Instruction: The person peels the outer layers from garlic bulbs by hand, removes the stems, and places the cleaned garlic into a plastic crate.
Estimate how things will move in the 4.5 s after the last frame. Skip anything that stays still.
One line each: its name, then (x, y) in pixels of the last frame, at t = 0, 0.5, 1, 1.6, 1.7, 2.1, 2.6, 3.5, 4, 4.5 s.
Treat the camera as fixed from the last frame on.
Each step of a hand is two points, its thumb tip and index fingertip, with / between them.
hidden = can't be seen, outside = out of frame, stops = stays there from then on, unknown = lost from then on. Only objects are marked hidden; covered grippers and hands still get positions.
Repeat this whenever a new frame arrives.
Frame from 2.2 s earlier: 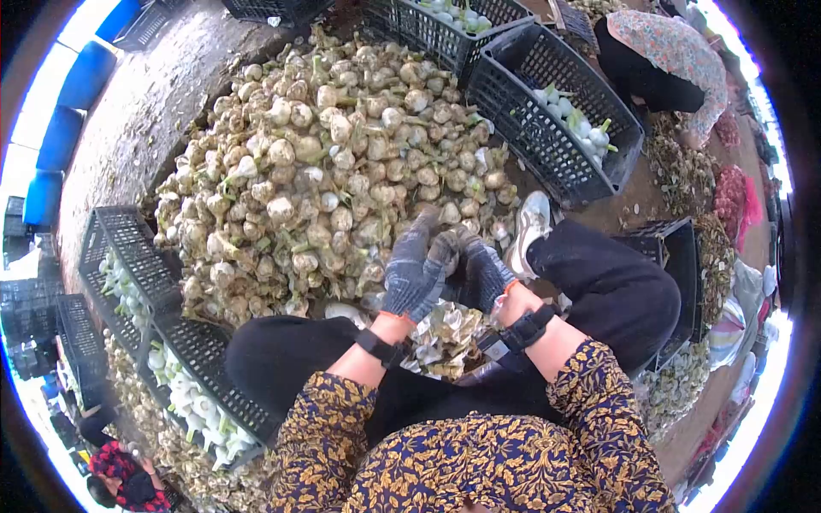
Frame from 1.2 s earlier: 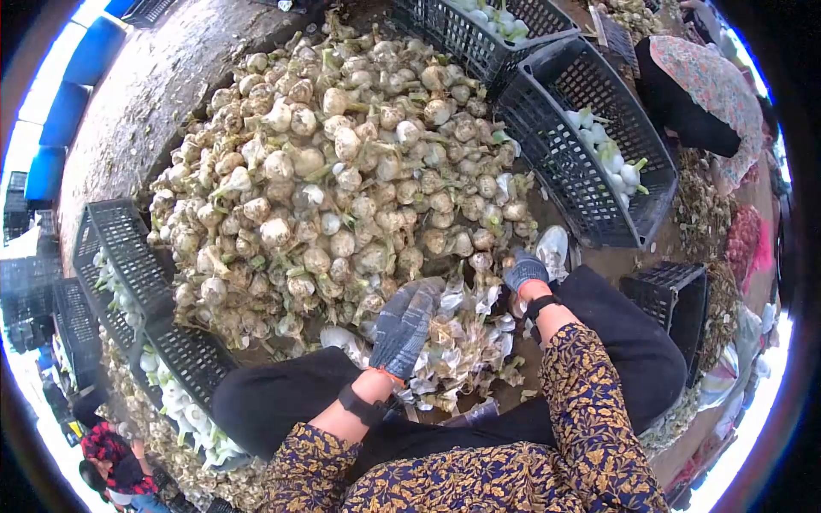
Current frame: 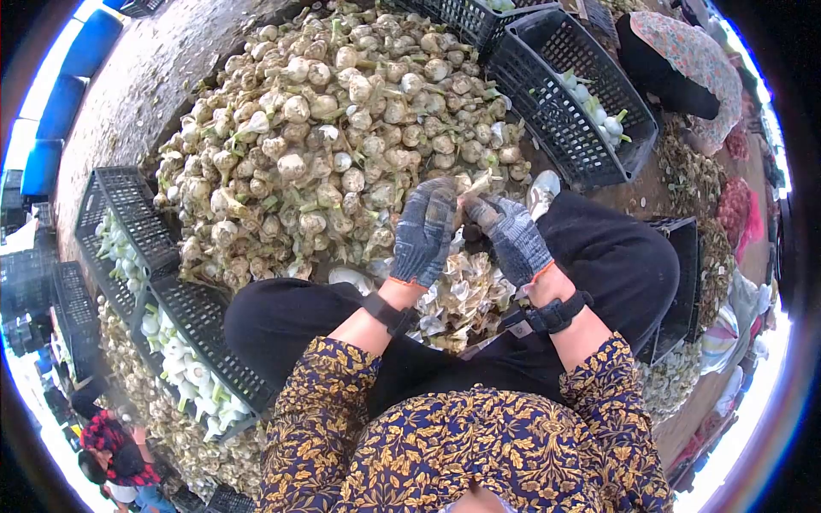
garlic bulb with short green stem: (462, 196) (448, 213) (467, 203) (471, 210) (470, 210) (458, 218) (422, 197) (450, 233) (444, 223) (435, 212)
left hand: (450, 208)/(450, 188) (424, 186)/(452, 195) (451, 199)/(451, 197) (458, 204)/(468, 197) (451, 203)/(464, 199) (458, 203)/(460, 205) (401, 181)/(415, 178) (456, 214)/(455, 200) (433, 188)/(441, 194) (414, 181)/(424, 178)
right hand: (473, 216)/(467, 209) (469, 214)/(472, 209) (484, 205)/(487, 195) (490, 202)/(478, 204) (495, 199)/(482, 203) (487, 205)/(484, 196) (503, 236)/(494, 223) (463, 236)/(463, 236) (471, 219)/(469, 216) (497, 204)/(499, 197)

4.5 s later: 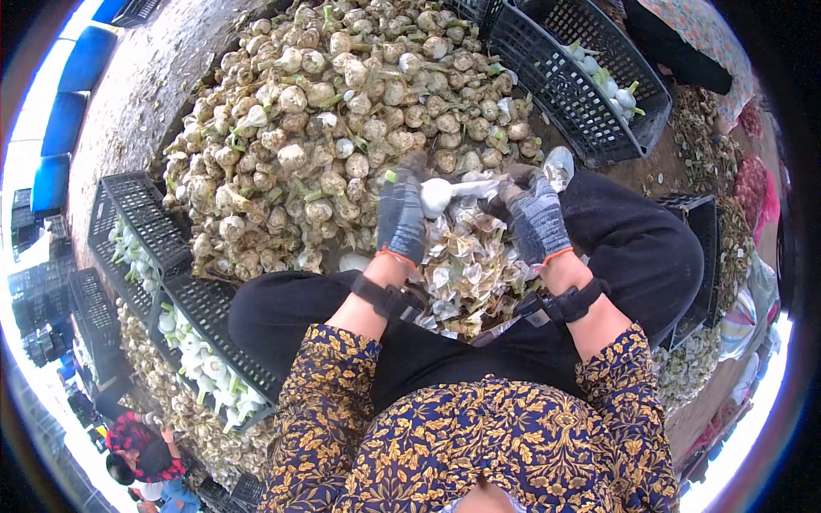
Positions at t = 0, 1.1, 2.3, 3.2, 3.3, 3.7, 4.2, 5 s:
garlic bulb with short green stem: (436, 195) (502, 102) hidden hidden hidden hidden hidden hidden
garlic bulb with thick stem: hidden hidden (434, 184) (435, 195) (432, 197) (434, 190) (587, 164) hidden
left hand: (412, 164)/(424, 160) (408, 178)/(410, 165) (413, 176)/(408, 160) (413, 178)/(422, 174) (401, 170)/(433, 179) (448, 190)/(426, 170) (437, 171)/(462, 183) (409, 174)/(419, 171)
right hand: (502, 184)/(505, 177) (497, 114)/(509, 110) (456, 201)/(459, 177) (455, 208)/(458, 195) (453, 209)/(459, 198) (466, 197)/(474, 190) (626, 180)/(625, 175) (518, 189)/(524, 181)

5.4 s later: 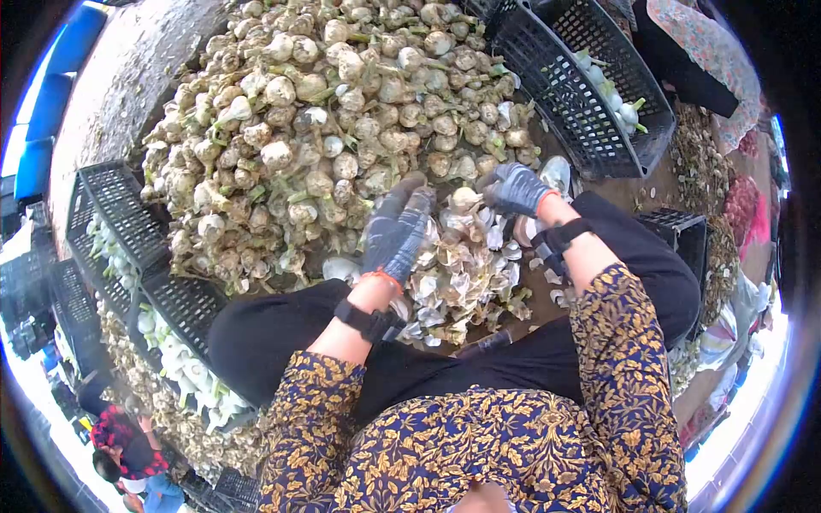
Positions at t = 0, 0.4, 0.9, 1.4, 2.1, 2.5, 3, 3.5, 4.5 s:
garlic bulb with long stem: (464, 199) (424, 205) (421, 212) (429, 212) (432, 207) (416, 220) (403, 227) (421, 250) (423, 225)
left hand: (422, 199)/(418, 186) (404, 201)/(405, 176) (401, 211)/(398, 178) (407, 195)/(415, 197) (412, 199)/(428, 201) (416, 197)/(424, 190) (365, 184)/(403, 194) (431, 231)/(435, 205) (406, 198)/(408, 186)
right hand: (487, 193)/(487, 189) (462, 198)/(448, 195) (436, 213)/(437, 210) (448, 217)/(452, 210) (454, 214)/(445, 198) (462, 217)/(454, 202) (457, 250)/(464, 228) (440, 242)/(432, 255) (475, 215)/(478, 197)

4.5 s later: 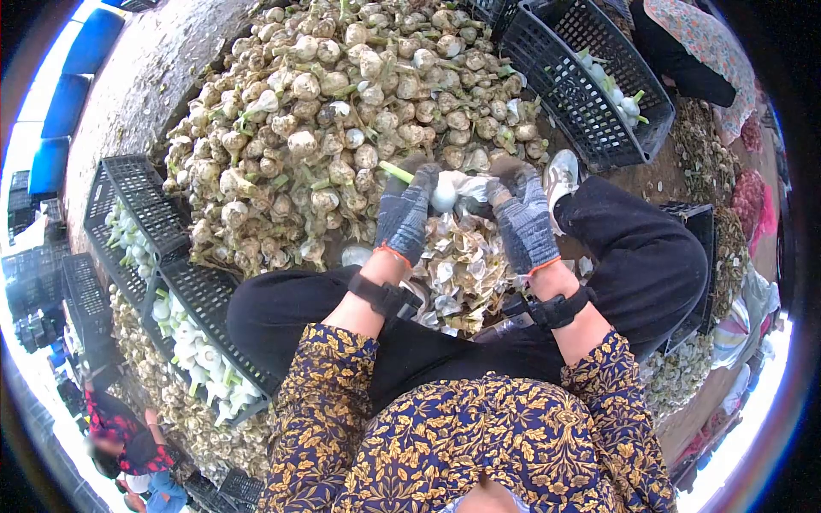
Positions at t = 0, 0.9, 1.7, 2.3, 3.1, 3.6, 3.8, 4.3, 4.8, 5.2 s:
garlic bulb with long stem: (444, 194) (439, 195) (432, 199) (499, 84) hidden hidden hidden hidden hidden hidden
garlic bulb with thin green shoot: (477, 160) (477, 160) (477, 160) (477, 160) (497, 145) (436, 186) (432, 185) (411, 182) (444, 191) (449, 195)
left hand: (427, 170)/(429, 161) (415, 160)/(428, 161) (406, 169)/(417, 168) (398, 178)/(401, 167) (431, 172)/(426, 166) (423, 178)/(424, 160) (418, 172)/(415, 163) (390, 170)/(387, 160) (439, 203)/(429, 164) (443, 205)/(433, 172)
right hand: (491, 184)/(494, 168) (461, 185)/(441, 187) (453, 197)/(435, 195) (519, 67)/(500, 73) (511, 141)/(507, 137) (459, 160)/(456, 142) (470, 167)/(473, 163) (546, 204)/(538, 202) (460, 194)/(455, 189) (472, 211)/(464, 195)

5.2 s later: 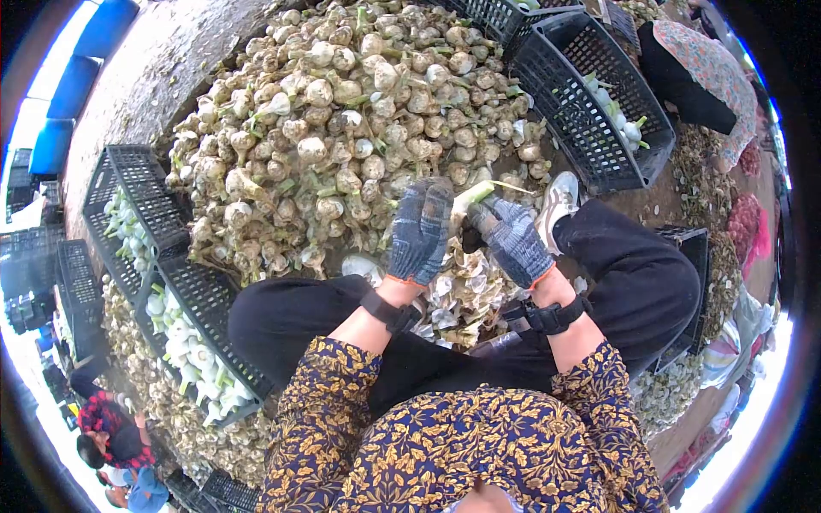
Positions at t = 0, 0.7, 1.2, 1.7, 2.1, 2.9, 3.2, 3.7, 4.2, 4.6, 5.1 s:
garlic bulb with thin green shoot: (458, 209) (456, 217) (460, 221) (463, 215) (443, 205) (451, 233) (452, 234) (449, 226) (417, 209) (476, 227) (620, 103)
left hand: (451, 218)/(444, 185) (449, 192)/(446, 190) (454, 204)/(468, 202) (462, 205)/(470, 191) (422, 186)/(439, 185) (447, 211)/(451, 196) (455, 215)/(455, 201) (439, 195)/(444, 196) (397, 181)/(413, 182) (465, 205)/(460, 183) (439, 186)/(446, 181)
right hand: (478, 225)/(471, 210) (485, 215)/(477, 213) (495, 202)/(484, 202) (507, 199)/(498, 200) (539, 200)/(529, 194) (458, 229)/(463, 231) (466, 242)/(469, 234) (489, 222)/(489, 214) (515, 246)/(513, 228) (507, 188)/(481, 196) (529, 157)/(536, 154)

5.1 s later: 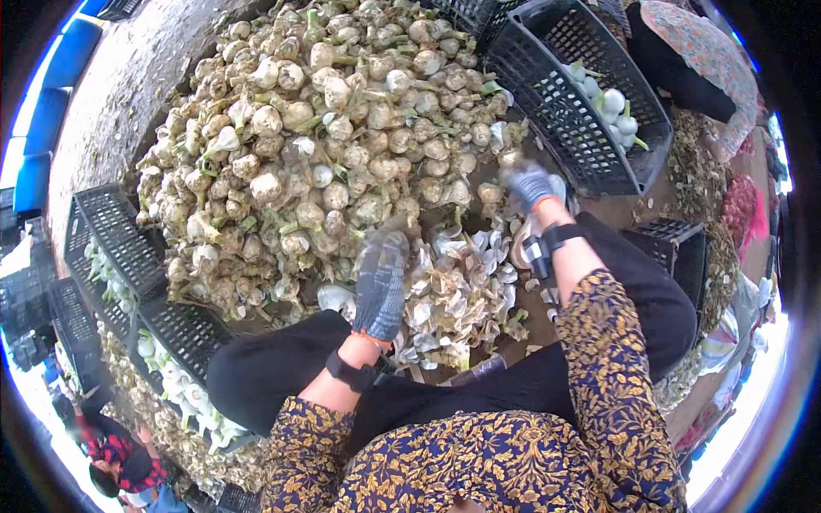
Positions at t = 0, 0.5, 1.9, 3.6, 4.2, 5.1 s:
brownish garlic bulb: (489, 194) (462, 179) (388, 269) (385, 270) (402, 299) (424, 290)
left hand: (395, 238)/(406, 224) (414, 235)/(402, 217) (368, 257)/(377, 236) (356, 240)/(383, 235) (398, 271)/(412, 264) (413, 265)/(415, 251)
right hand: (508, 168)/(517, 161) (463, 188)/(465, 163) (415, 276)/(419, 264) (471, 267)/(470, 245) (419, 289)/(417, 282) (447, 274)/(454, 266)

